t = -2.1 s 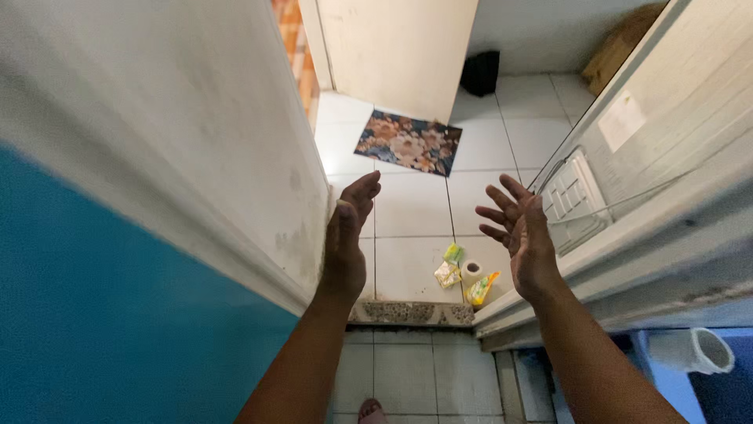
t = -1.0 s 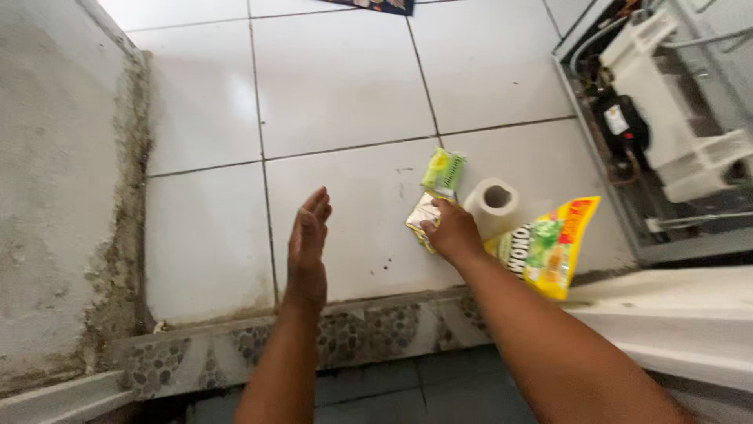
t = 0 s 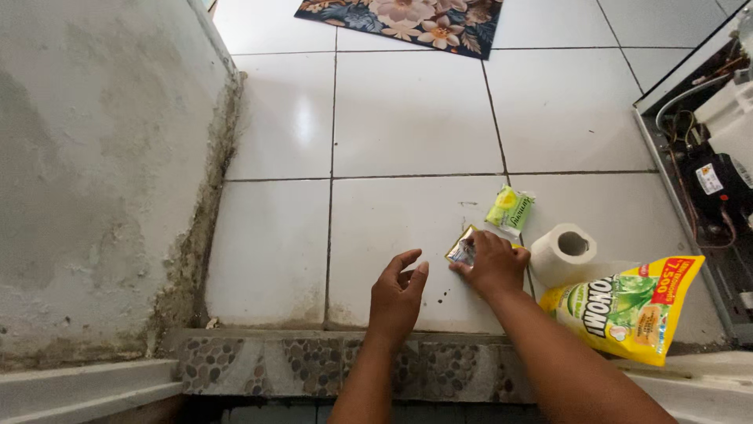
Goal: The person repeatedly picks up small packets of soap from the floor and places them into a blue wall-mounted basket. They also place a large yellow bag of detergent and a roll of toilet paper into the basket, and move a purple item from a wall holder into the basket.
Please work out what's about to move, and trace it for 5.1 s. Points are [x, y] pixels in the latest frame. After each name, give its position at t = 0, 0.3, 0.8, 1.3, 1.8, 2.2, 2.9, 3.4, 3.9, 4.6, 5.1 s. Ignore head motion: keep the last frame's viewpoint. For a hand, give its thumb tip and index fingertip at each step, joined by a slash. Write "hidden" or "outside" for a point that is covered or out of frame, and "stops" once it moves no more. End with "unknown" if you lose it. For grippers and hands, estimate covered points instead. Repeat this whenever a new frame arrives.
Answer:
yellow Lifebuoy soap sachet: [465, 246] [469, 228] [439, 233] [326, 207] hidden hidden hidden hidden hidden hidden hidden
left hand: [425, 265]/[418, 254] [431, 251]/[425, 236] [442, 239]/[435, 219] [303, 219]/[306, 213] unknown
right hand: [453, 265]/[473, 233] [461, 237]/[463, 236] [447, 225]/[435, 247] [375, 207]/[365, 205] unknown

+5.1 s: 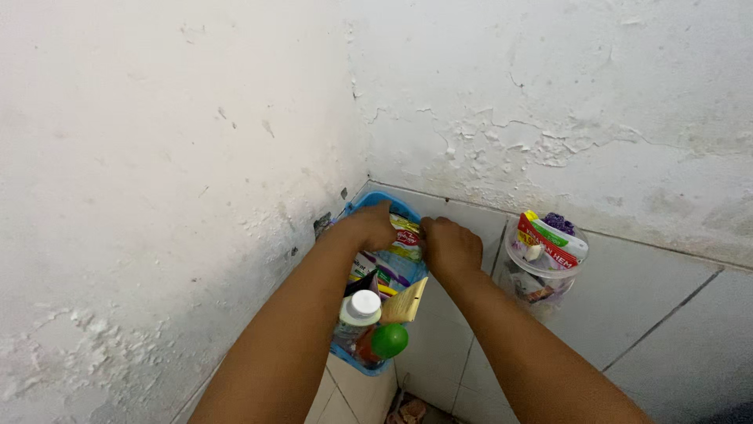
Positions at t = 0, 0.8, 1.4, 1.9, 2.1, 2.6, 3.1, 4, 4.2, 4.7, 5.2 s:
left hand: [387, 237]/[383, 210] [370, 124]/[392, 139] [674, 198]/[727, 197] unknown
right hand: [420, 242]/[426, 234] [420, 188]/[408, 182] outside unknown

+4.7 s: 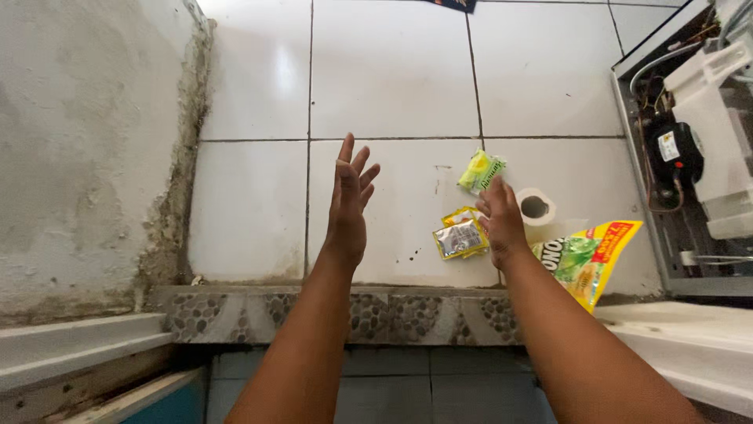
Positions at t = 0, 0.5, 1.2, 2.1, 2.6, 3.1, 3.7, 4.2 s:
yellow Lifebuoy soap sachet: [458, 239] [441, 239] [398, 189] [377, 173] [376, 161] [88, 28] hidden hidden
left hand: [341, 165]/[350, 134] [357, 171]/[367, 145] [391, 191]/[387, 182] [369, 173]/[356, 156] [353, 149]/[362, 146] [118, 41]/[205, 56] unknown
right hand: [494, 177]/[492, 177] [446, 239]/[440, 220] [411, 207]/[411, 198] [398, 172]/[396, 160] [409, 140]/[403, 136] outside unknown

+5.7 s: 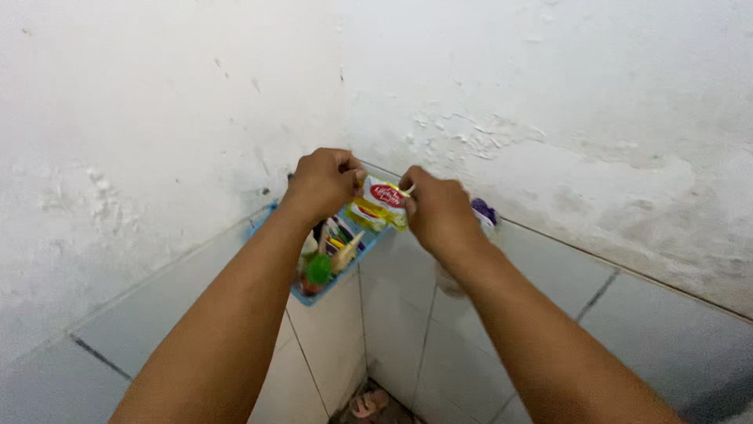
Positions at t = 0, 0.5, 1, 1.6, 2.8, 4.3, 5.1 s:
yellow Lifebuoy soap sachet: [386, 200] [353, 202] [353, 206] [359, 206] [366, 232] stops
left hand: [363, 174]/[361, 177] [337, 190]/[345, 173] [342, 196]/[350, 180] [339, 188]/[349, 181] [355, 97]/[415, 126] unknown
right hand: [403, 198]/[406, 184] [374, 200]/[377, 194] [373, 212]/[377, 202] [369, 228]/[362, 226] [460, 159]/[451, 150] unknown

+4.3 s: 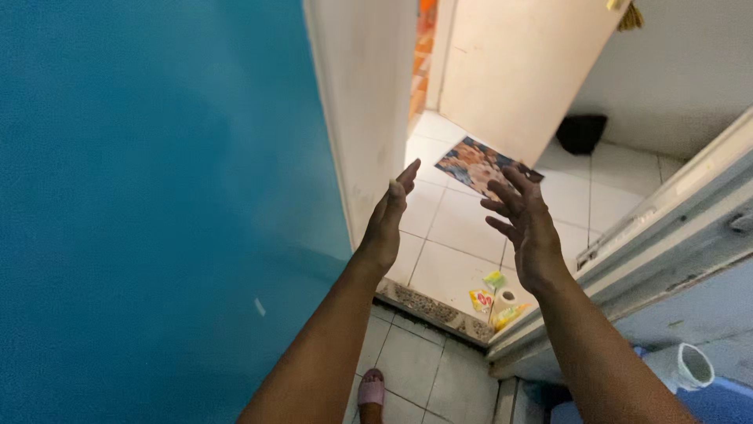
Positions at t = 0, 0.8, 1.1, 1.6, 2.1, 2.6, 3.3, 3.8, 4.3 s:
yellow Lifebuoy soap sachet: [480, 302] [480, 302] [480, 302] [497, 285] [494, 280] [491, 220] [420, 144] [296, 165] outside
left hand: [392, 179]/[415, 159] [467, 187]/[477, 186] [479, 222]/[486, 218] [467, 244]/[470, 241] [483, 250]/[477, 244] [487, 209]/[485, 208] [399, 142]/[407, 143] [261, 178]/[276, 175] outside
right hand: [535, 188]/[507, 171] [550, 226]/[540, 226] [525, 254]/[523, 257] [496, 282]/[506, 272] [497, 273]/[502, 266] [503, 207]/[504, 200] [445, 131]/[435, 133] [324, 144]/[311, 143] outside

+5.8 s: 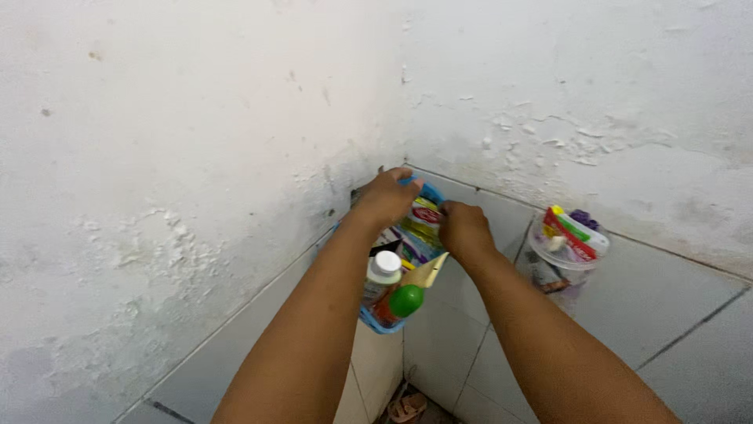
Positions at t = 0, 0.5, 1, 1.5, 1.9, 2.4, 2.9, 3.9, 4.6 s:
yellow Lifebuoy soap sachet: [425, 218] [424, 221] [420, 223] [431, 232] [431, 232] hidden hidden hidden hidden
left hand: [419, 184]/[407, 173] [387, 161]/[402, 178] [361, 156]/[393, 173] [385, 141]/[414, 156] [601, 209]/[631, 212] outside unknown
right hand: [441, 218]/[439, 213] [437, 225]/[443, 221] [430, 238]/[440, 223] [472, 182]/[461, 182] outside/[713, 241] unknown

